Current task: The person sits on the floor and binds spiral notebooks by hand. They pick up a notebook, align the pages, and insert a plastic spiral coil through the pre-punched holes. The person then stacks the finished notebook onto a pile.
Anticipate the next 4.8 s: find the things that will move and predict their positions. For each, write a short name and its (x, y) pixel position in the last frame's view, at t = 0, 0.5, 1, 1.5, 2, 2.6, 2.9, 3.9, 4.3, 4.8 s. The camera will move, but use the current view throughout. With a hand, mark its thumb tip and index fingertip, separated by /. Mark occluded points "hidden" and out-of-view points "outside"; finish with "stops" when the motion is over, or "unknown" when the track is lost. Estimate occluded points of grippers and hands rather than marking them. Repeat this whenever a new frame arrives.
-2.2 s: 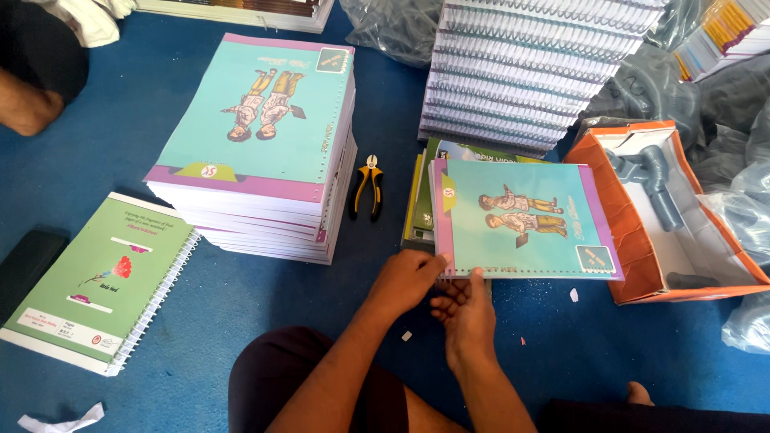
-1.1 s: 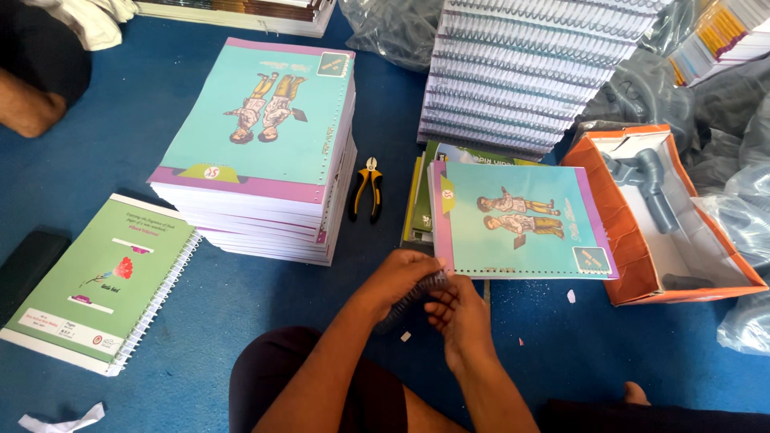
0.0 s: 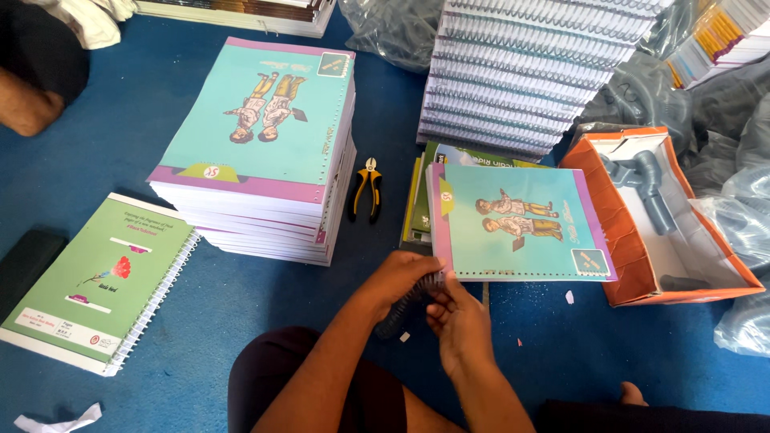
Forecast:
left hand: (441, 261)/(445, 277) (437, 258)/(441, 275) (437, 259)/(440, 276) (441, 269)/(434, 261) (431, 274)/(421, 255) (427, 275)/(421, 254) (429, 288)/(425, 251) (431, 273)/(423, 258) (435, 285)/(425, 254) (439, 288)/(429, 258)
right hand: (453, 275)/(438, 284) (450, 270)/(435, 292) (455, 264)/(429, 289) (451, 266)/(437, 289) (446, 282)/(448, 275) (460, 276)/(439, 281) (457, 274)/(437, 286) (451, 265)/(434, 276) stops

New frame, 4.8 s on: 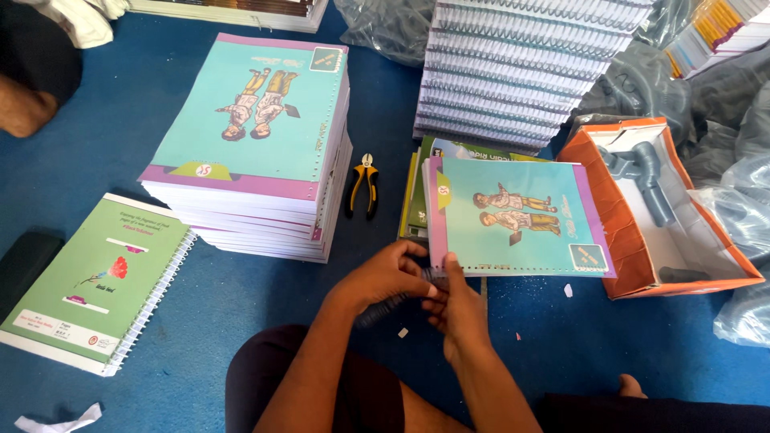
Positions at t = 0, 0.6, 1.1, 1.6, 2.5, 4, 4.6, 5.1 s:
left hand: (435, 283)/(425, 253) (428, 275)/(420, 254) (427, 268)/(416, 256) (424, 286)/(416, 252) (426, 276)/(420, 252) (429, 285)/(422, 249) (425, 264)/(419, 250) (425, 283)/(418, 241)
right hand: (452, 259)/(430, 284) (451, 263)/(440, 267) (449, 269)/(434, 274) (457, 264)/(436, 275) (457, 249)/(441, 269) (458, 261)/(449, 268) (457, 267)/(439, 273) (460, 260)/(443, 279)

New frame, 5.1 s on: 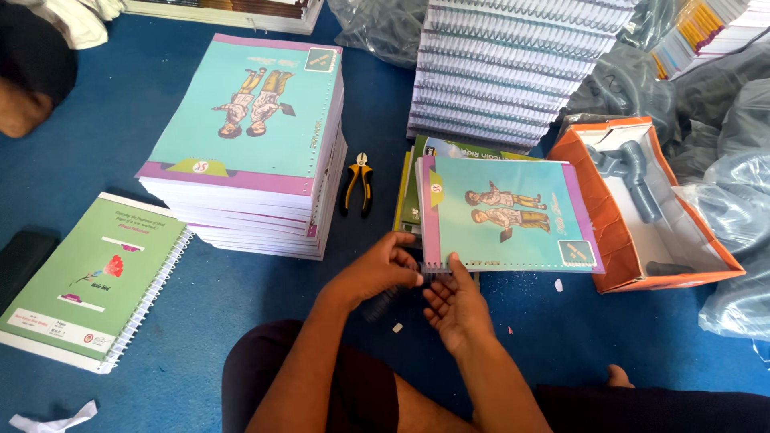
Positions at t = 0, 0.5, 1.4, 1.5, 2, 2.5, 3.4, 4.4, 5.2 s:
dark plastic spiral coil: (395, 292) (395, 292) (395, 290) (393, 290) (393, 292) (397, 292) (404, 282) (403, 291) (408, 280)
left hand: (421, 279)/(414, 239) (428, 283)/(419, 246) (426, 279)/(418, 243) (424, 269)/(417, 248) (429, 278)/(422, 256) (426, 287)/(420, 244) (428, 283)/(420, 245) (428, 266)/(419, 254) (422, 280)/(419, 263)
right hand: (455, 257)/(439, 276) (461, 256)/(439, 272) (447, 264)/(440, 268) (449, 265)/(438, 267) (459, 262)/(443, 267) (461, 254)/(444, 272) (466, 250)/(445, 268) (461, 260)/(447, 263) (471, 260)/(450, 263)

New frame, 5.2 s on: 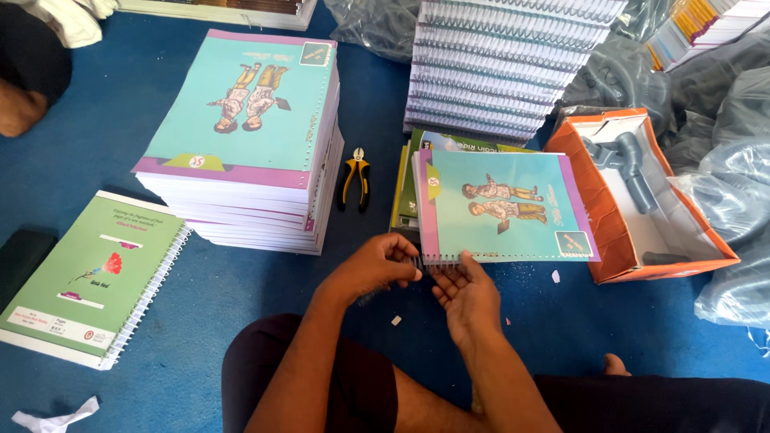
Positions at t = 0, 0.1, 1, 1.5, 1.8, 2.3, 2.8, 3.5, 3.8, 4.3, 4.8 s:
dark plastic spiral coil: (404, 274) (405, 273) (411, 268) (417, 267) (419, 265) (408, 279) (412, 274) (422, 267) (413, 273) (421, 267) (419, 269)
left hand: (418, 273)/(415, 257) (419, 272)/(415, 259) (427, 274)/(419, 261) (427, 285)/(423, 269) (427, 286)/(423, 267) (428, 265)/(418, 279) (429, 271)/(422, 273) (423, 272)/(415, 273) (421, 255)/(412, 281) (430, 279)/(423, 265) (432, 287)/(418, 260)
right hand: (467, 253)/(447, 257) (465, 247)/(445, 262) (451, 251)/(443, 258) (544, 225)/(507, 239) (549, 213)/(512, 231) (470, 275)/(458, 262) (471, 254)/(454, 263) (471, 251)/(456, 269) (468, 253)/(454, 252) (471, 247)/(458, 253) (454, 253)/(448, 258)

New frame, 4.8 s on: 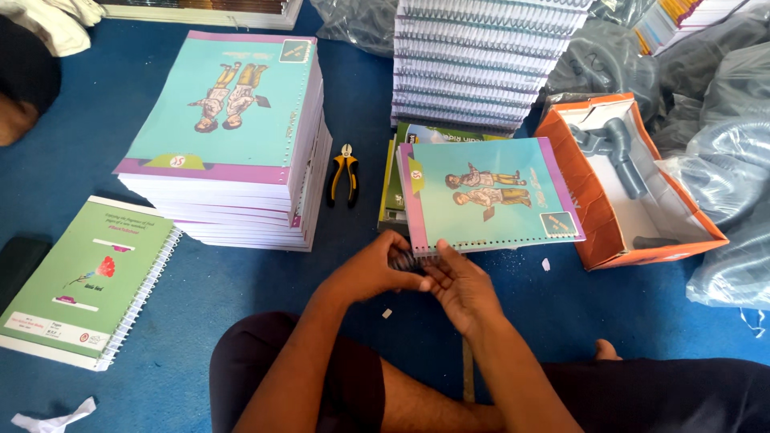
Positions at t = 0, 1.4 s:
right hand: (442, 244)/(437, 249) (465, 237)/(443, 253)

